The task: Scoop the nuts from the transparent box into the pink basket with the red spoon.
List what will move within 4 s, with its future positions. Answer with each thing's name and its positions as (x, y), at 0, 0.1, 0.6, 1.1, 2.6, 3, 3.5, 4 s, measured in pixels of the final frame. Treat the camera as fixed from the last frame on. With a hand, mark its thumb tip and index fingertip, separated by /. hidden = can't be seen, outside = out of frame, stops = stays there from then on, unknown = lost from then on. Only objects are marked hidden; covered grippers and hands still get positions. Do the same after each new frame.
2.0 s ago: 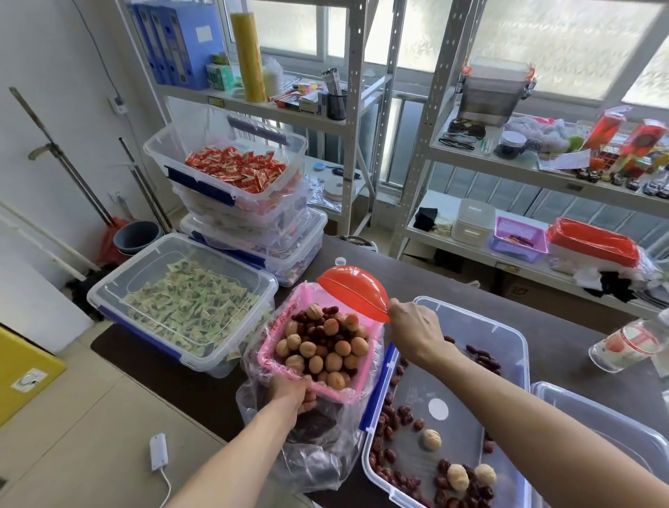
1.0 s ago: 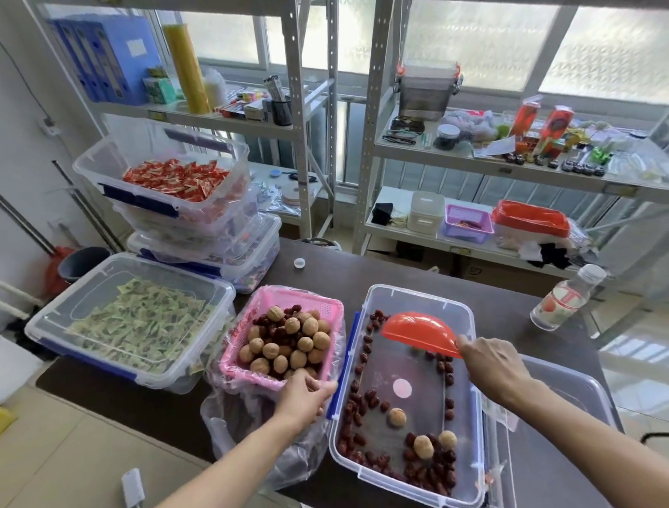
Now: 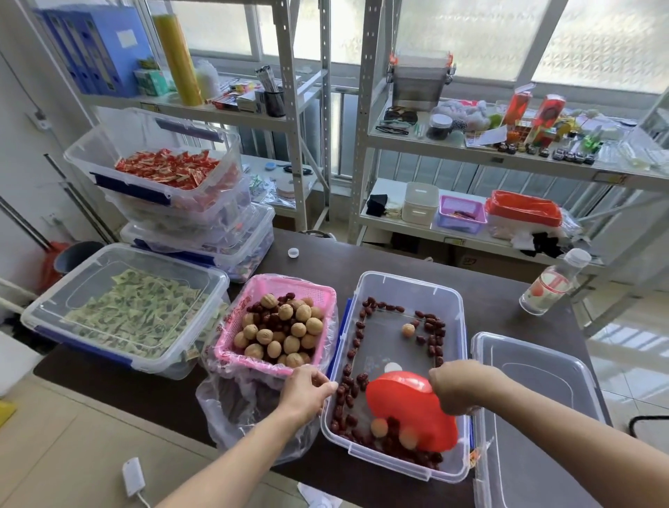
red plastic spoon: (411, 408) (409, 415) (382, 406) (385, 395) (380, 303) (313, 300) (282, 294) (294, 272)
scoopful of walnuts and red dates: (391, 433) (388, 433) (359, 418) (358, 406) (357, 307) (299, 308) (280, 318) hidden
left hand: (337, 383)/(330, 392) (337, 383)/(331, 393) (335, 382)/(330, 390) (335, 384)/(329, 391) (336, 384)/(329, 390) (318, 380)/(318, 383) (306, 378)/(302, 382) (303, 365)/(303, 369)
right hand: (464, 396)/(457, 397) (467, 407)/(465, 419) (428, 412)/(426, 430) (423, 413)/(412, 419) (414, 331)/(404, 341) (349, 326)/(343, 332) (333, 312)/(322, 313) (338, 296)/(333, 300)

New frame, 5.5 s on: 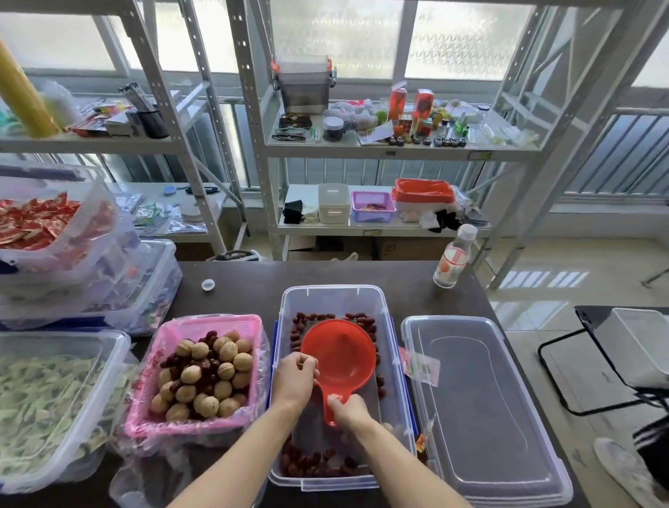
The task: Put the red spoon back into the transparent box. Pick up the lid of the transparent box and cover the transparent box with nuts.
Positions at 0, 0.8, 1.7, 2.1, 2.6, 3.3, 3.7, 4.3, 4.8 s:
transparent box lid: (479, 403) (479, 403) (469, 402) (474, 399) (493, 372) (389, 345) (341, 364) (340, 377) (338, 378)
left hand: (311, 362)/(319, 368) (420, 337)/(424, 339) (432, 376)/(423, 380) (430, 366)/(422, 376) (440, 339)/(424, 340) (335, 317)/(324, 319) (290, 339)/(276, 339) (290, 355)/(277, 352) (286, 354)/(268, 348)
right hand: (327, 397)/(332, 411) (443, 346)/(437, 353) (522, 396)/(538, 389) (524, 386)/(529, 385) (553, 355)/(561, 361) (443, 318)/(453, 321) (390, 327)/(402, 329) (386, 344)/(400, 348) (384, 348)/(399, 346)

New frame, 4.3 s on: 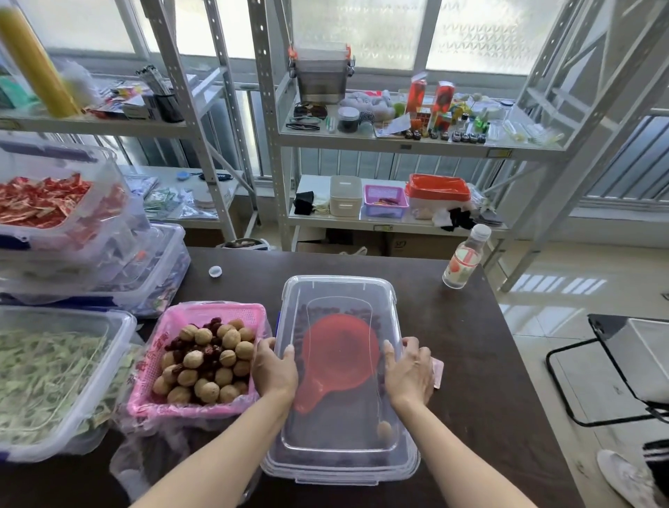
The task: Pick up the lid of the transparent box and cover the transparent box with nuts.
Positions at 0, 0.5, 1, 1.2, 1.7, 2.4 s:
left hand: (291, 347)/(278, 343) (287, 345)/(269, 338) (292, 331)/(281, 359) (294, 333)/(275, 350) (295, 353)/(277, 344) (297, 359)/(274, 334)
right hand: (389, 342)/(403, 347) (386, 346)/(402, 344) (380, 329)/(387, 349) (381, 330)/(397, 353) (386, 344)/(408, 341) (384, 352)/(405, 333)

